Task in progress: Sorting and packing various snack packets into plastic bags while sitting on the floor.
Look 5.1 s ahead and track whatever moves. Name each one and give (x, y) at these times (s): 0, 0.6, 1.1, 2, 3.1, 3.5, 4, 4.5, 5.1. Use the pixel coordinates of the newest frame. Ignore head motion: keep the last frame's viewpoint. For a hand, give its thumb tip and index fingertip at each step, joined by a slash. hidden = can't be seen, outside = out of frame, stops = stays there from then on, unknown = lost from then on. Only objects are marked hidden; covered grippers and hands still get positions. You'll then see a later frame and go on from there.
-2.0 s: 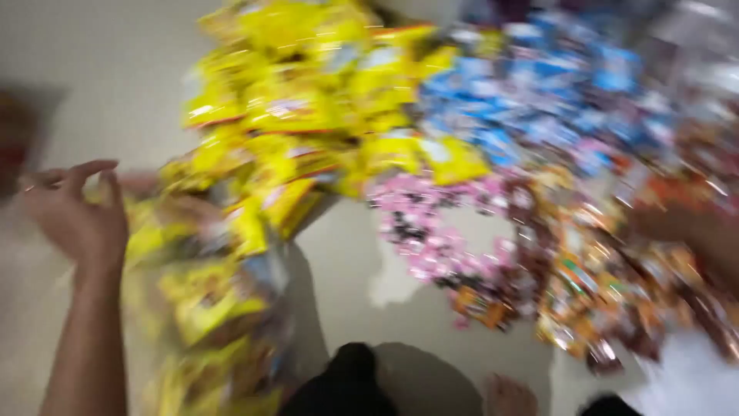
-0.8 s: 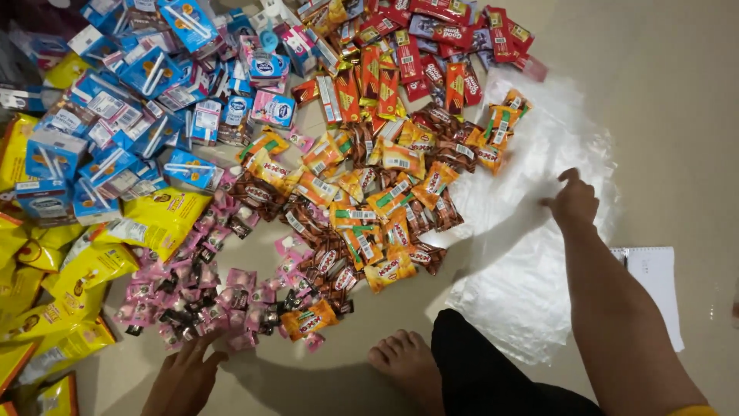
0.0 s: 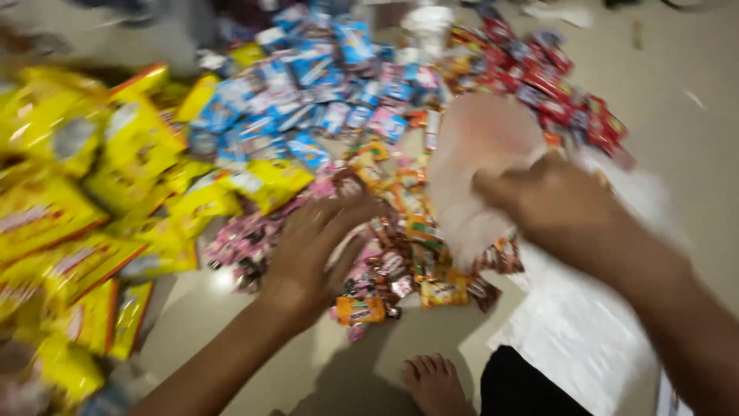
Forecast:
clear plastic bag: (479, 168) (334, 311) (304, 262) (297, 250) (313, 252) (293, 220) (306, 213) (319, 221) (313, 225)
blue milk carton: (307, 150) (307, 150) (307, 150) (298, 141) (303, 254) (297, 240) (306, 242) (313, 235) (302, 241)
left hand: (364, 238)/(376, 211) (293, 297)/(323, 273) (260, 255)/(268, 240) (262, 265)/(263, 224) (290, 278)/(293, 223) (245, 265)/(260, 186) (277, 257)/(283, 194) (270, 258)/(286, 195) (282, 273)/(297, 204)
right hand: (498, 203)/(497, 218) (348, 322)/(351, 307) (357, 276)/(323, 231) (303, 160)/(313, 137) (324, 262)/(313, 227) (326, 243)/(297, 181) (364, 124)/(361, 132) (383, 226)/(383, 196) (379, 146)/(359, 98)

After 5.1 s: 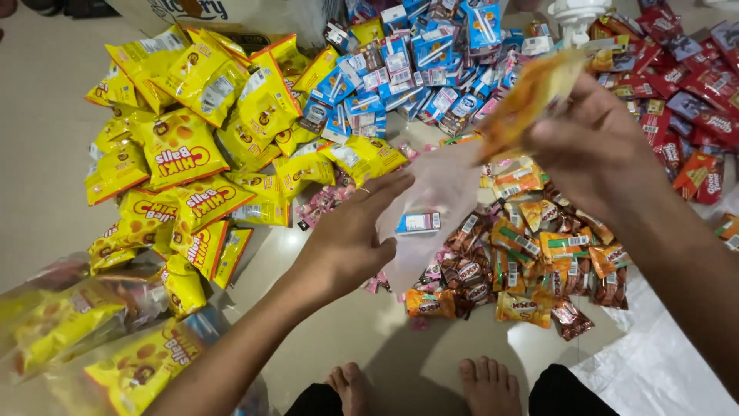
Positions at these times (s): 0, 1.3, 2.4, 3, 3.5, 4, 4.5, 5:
clear plastic bag: (427, 208) (429, 203) (431, 208) (428, 228) (418, 210) (428, 211) (435, 203) (439, 216)
blue milk carton: (418, 222) (438, 217) (450, 207) (437, 224) hidden hidden hidden (446, 198)
orange-yellow snack packet: (529, 102) (421, 221) (432, 212) (419, 227) (435, 225) (452, 202) (460, 185) (449, 205)
orange and gold wafer bar: hidden hidden (647, 111) (442, 135) (431, 202) hidden hidden hidden
red and purple cookie packet: hidden hidden hidden hidden hidden (709, 174) (665, 162) (682, 73)
left hand: (390, 247)/(414, 184) (390, 240)/(410, 175) (401, 238)/(418, 171) (395, 240)/(407, 171) (386, 233)/(393, 163) (398, 233)/(401, 164) (408, 233)/(413, 165) (416, 239)/(424, 169)
right hand: (528, 137)/(511, 83) (504, 213)/(485, 190) (651, 126)/(649, 124) (455, 162)/(454, 150) (453, 193)/(442, 176) (644, 156)/(645, 150) (643, 168)/(661, 183) (719, 70)/(725, 71)

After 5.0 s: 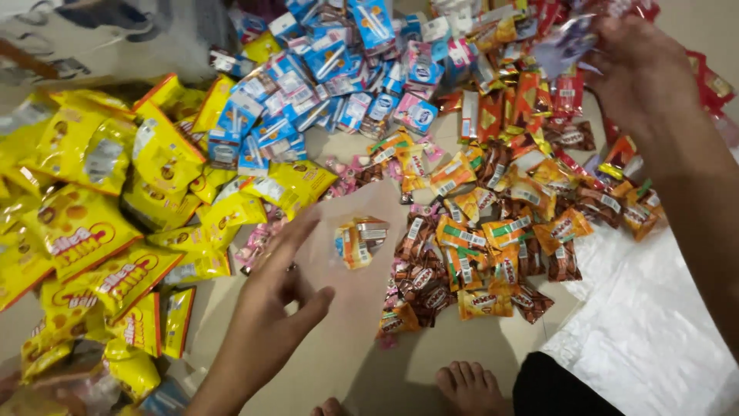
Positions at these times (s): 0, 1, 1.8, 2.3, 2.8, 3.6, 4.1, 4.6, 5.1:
clear plastic bag: (346, 260) (339, 283) (348, 289) (350, 287) (354, 283) (345, 251) (348, 267) (329, 267) (364, 233)
blue milk carton: (344, 244) hidden (320, 268) (328, 273) (325, 272) (322, 270) (320, 272) (304, 282) hidden
orange-yellow snack packet: (354, 245) (321, 262) (333, 264) (343, 268) (342, 266) (339, 263) (340, 271) (322, 272) hidden
red and purple cookie packet: (566, 46) (315, 270) (345, 290) (362, 299) hidden hidden hidden hidden hidden
brown snack packet: hidden hidden hidden (408, 197) (339, 278) (366, 266) (366, 269) (349, 278) hidden
small pink candy packet: hidden hidden (430, 195) (396, 169) (340, 235) (349, 225) (337, 249) (329, 241) hidden
left hand: (327, 291)/(318, 214) (308, 306)/(295, 228) (305, 307)/(294, 230) (307, 303)/(296, 224) (312, 293)/(306, 213) (302, 283)/(303, 200) (300, 285)/(301, 203) (293, 282)/(294, 202) (202, 214)/(161, 200)
right hand: (603, 35)/(608, 35) (414, 127)/(402, 121) (429, 205)/(422, 197) (412, 185)/(391, 175) (339, 257)/(340, 229) (357, 248)/(333, 223) (360, 225)/(324, 222) (353, 249)/(327, 219) (404, 231)/(384, 207)

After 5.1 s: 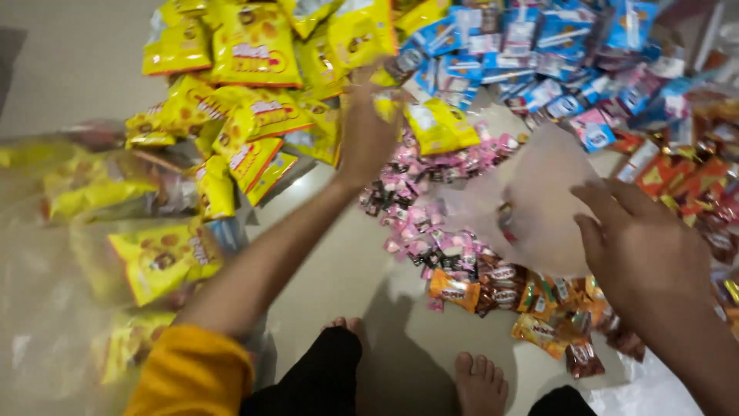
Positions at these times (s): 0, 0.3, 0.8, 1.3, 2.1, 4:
clear plastic bag: (537, 202) (527, 219) (526, 216) (528, 198) (574, 208) (49, 87)
yellow Chiki Balls bag: (266, 116) (266, 113) (277, 125) (385, 54) (620, 141) (29, 64)
left hand: (401, 99)/(384, 64) (245, 94)/(217, 104) (271, 102)/(249, 108) (361, 27)/(365, 29) (583, 175)/(560, 119) outside
right hand: (584, 221)/(579, 190) (585, 220)/(580, 195) (584, 227)/(578, 196) (577, 223)/(570, 179) (590, 221)/(600, 191) unknown

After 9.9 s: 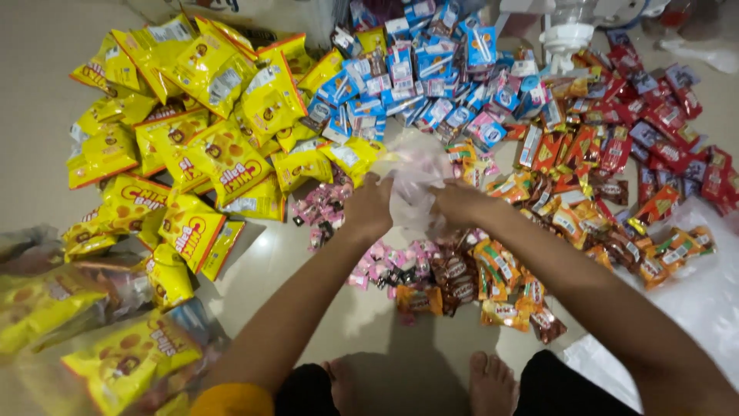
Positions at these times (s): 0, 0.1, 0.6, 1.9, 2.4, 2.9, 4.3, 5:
clear plastic bag: (413, 179) (413, 181) (428, 182) (419, 197) (422, 197) (427, 188) (433, 196) (418, 191)
pink and blue milk carton: (485, 131) (485, 131) (484, 131) (416, 208) (416, 205) (415, 202) hidden hidden
orange and gold wafer bar: (529, 148) (529, 148) (529, 148) (529, 148) (529, 148) (524, 147) (468, 134) (406, 195)
left hand: (379, 213)/(392, 181) (380, 208)/(393, 175) (387, 203)/(395, 170) (407, 221)/(402, 186) (403, 208)/(406, 169) (408, 208)/(410, 160) (420, 204)/(426, 150) (408, 203)/(411, 150)
right hand: (444, 244)/(437, 217) (437, 243)/(428, 199) (479, 137)/(500, 126) (425, 217)/(419, 183) (436, 184)/(425, 167) (519, 157)/(518, 149) (465, 149)/(470, 137) (435, 175)/(428, 168)

